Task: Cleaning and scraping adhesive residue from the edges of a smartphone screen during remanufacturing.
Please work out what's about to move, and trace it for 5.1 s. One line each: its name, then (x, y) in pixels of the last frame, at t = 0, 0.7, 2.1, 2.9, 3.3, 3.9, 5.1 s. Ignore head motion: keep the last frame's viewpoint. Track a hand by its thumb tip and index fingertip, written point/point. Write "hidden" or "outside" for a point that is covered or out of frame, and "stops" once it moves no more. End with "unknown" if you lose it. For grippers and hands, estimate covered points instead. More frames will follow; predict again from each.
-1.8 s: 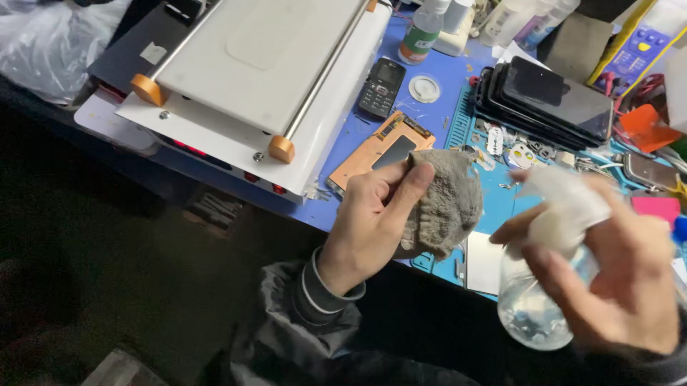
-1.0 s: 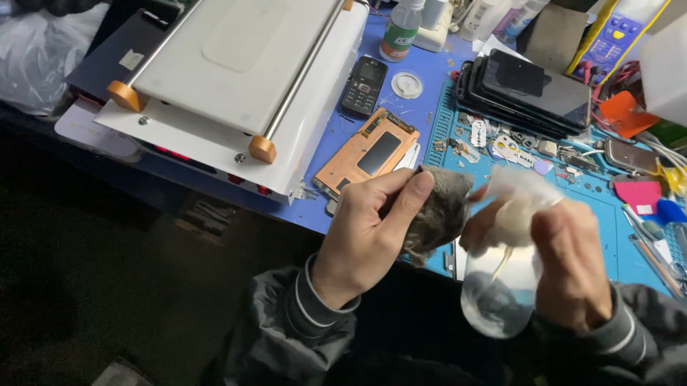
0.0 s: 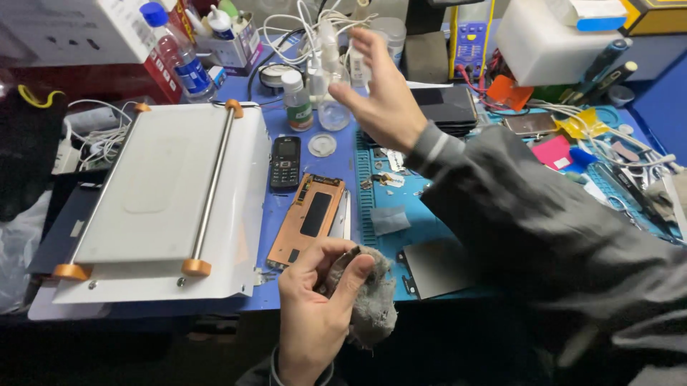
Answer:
grey cleaning cloth: (370, 300) (486, 325) (580, 259) (533, 275) (532, 274) (527, 264) (518, 267)
left hand: (373, 263)/(364, 256) (467, 289)/(460, 296) (524, 285)/(512, 241) (495, 260)/(500, 244) (495, 264)/(501, 249) (495, 266)/(502, 250) (494, 265)/(503, 255)
right hand: (334, 91)/(350, 32) (495, 329)/(495, 318) (555, 258)/(565, 241) (553, 305)/(523, 274) (555, 306)/(524, 274) (555, 297)/(522, 264) (538, 285)/(521, 267)

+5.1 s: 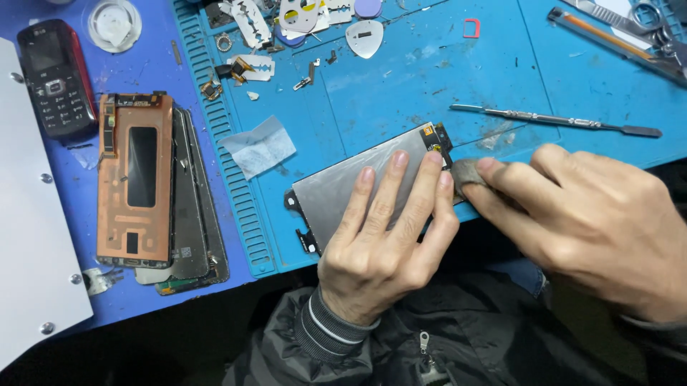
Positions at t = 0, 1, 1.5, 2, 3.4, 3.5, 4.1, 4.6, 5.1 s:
grey cleaning cloth: (472, 175) (469, 170) (464, 153) (473, 170) (460, 127) (461, 126) (467, 140) (470, 135) (468, 130)
right hand: (500, 200)/(478, 176) (504, 195)/(473, 168) (499, 180)/(474, 155) (509, 192)/(480, 170) (498, 153)/(462, 126) (498, 150)/(467, 121) (501, 170)/(470, 139) (504, 162)/(467, 138) (504, 152)/(463, 129)

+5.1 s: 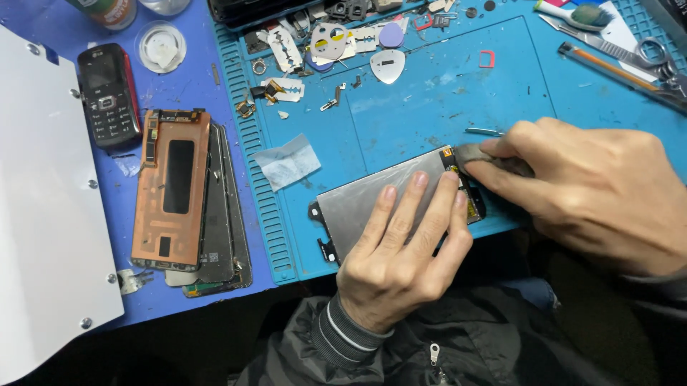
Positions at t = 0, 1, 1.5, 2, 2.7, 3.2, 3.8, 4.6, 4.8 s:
left hand: (448, 206)/(454, 200) (448, 209)/(454, 197) (446, 204)/(453, 196) (446, 208)/(455, 196) (460, 215)/(470, 200) stops
right hand: (512, 178)/(473, 156) (495, 189)/(465, 154) (495, 187)/(468, 153) (491, 178)/(468, 150) (505, 197)/(480, 161) (495, 186)/(481, 151) (509, 203)/(494, 165) (501, 193)/(483, 161) (509, 198)/(491, 170)

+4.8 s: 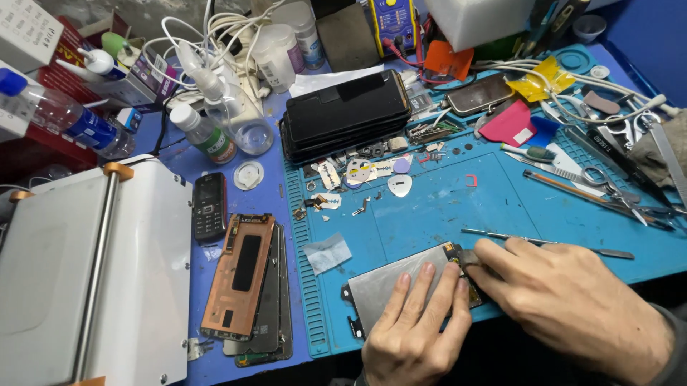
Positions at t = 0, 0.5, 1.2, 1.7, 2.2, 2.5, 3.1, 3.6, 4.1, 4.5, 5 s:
grey cleaning cloth: (470, 258) (479, 278) (474, 273) (508, 291) (488, 261) (484, 263) (483, 261) (468, 263) (467, 260) (464, 256) (457, 252)
left hand: (456, 300)/(461, 285) (448, 293)/(456, 278) stops
right hand: (497, 287)/(478, 265) (514, 313)/(483, 278) (500, 287)/(486, 271) (510, 317)/(501, 291) (489, 270)/(482, 262) (485, 272)/(486, 265) (493, 274)/(486, 270) (498, 281)/(480, 267) (510, 285)/(469, 261) (504, 281)/(464, 260) (484, 263)/(470, 256)

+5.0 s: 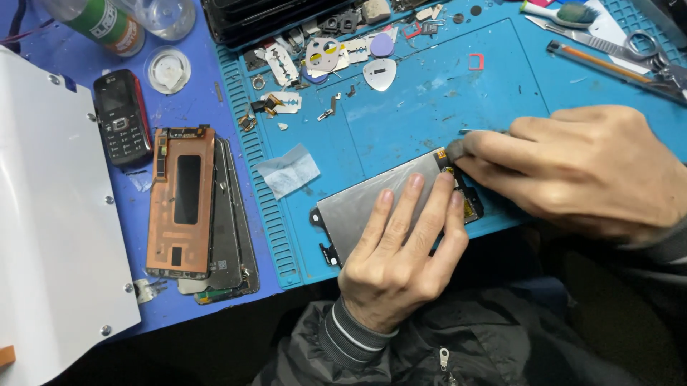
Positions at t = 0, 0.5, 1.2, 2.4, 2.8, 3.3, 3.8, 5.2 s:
grey cleaning cloth: (459, 151) (466, 147) (495, 138) (622, 111) hidden hidden hidden hidden
metal spatula tool: (470, 131) (470, 131) (470, 131) (470, 131) (565, 141) (513, 88) (510, 112) (507, 108)
left hand: (444, 203)/(451, 198) (443, 204)/(449, 201) (442, 206)/(446, 202) (452, 213)/(443, 225) (451, 218)/(451, 208) (443, 201)/(440, 204) (436, 190)/(430, 201) (434, 195)/(429, 202)
right hand: (494, 165)/(476, 156) (483, 161)/(472, 147) (508, 148)/(459, 146) (593, 102)/(614, 82) (555, 151)/(559, 126) (486, 126)/(521, 87) (492, 128)/(520, 110) (466, 130)/(497, 113)

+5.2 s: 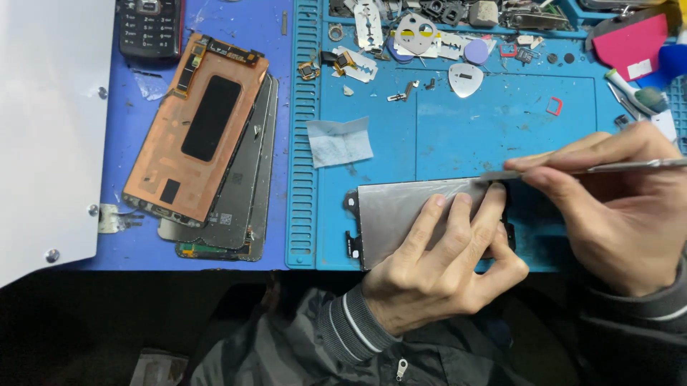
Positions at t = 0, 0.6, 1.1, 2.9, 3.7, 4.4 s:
grey cleaning cloth: hidden hidden hidden (685, 143) (682, 256) (576, 186)
silver-backed phone screen: (432, 225) (430, 223) (431, 225) (476, 227) (477, 234) (499, 159)
metal spatula tool: (590, 168) (556, 168) (602, 152) (587, 193) stops
left hand: (490, 224)/(486, 230) (487, 223)/(483, 235) (491, 226)/(482, 238) (490, 269)/(467, 163) (431, 265)/(440, 183) (500, 177)/(469, 131)
right hand: (534, 172)/(578, 169) (500, 177)/(541, 174) (563, 139)/(590, 130) outside (671, 186)/(661, 172) (556, 224)/(565, 197)

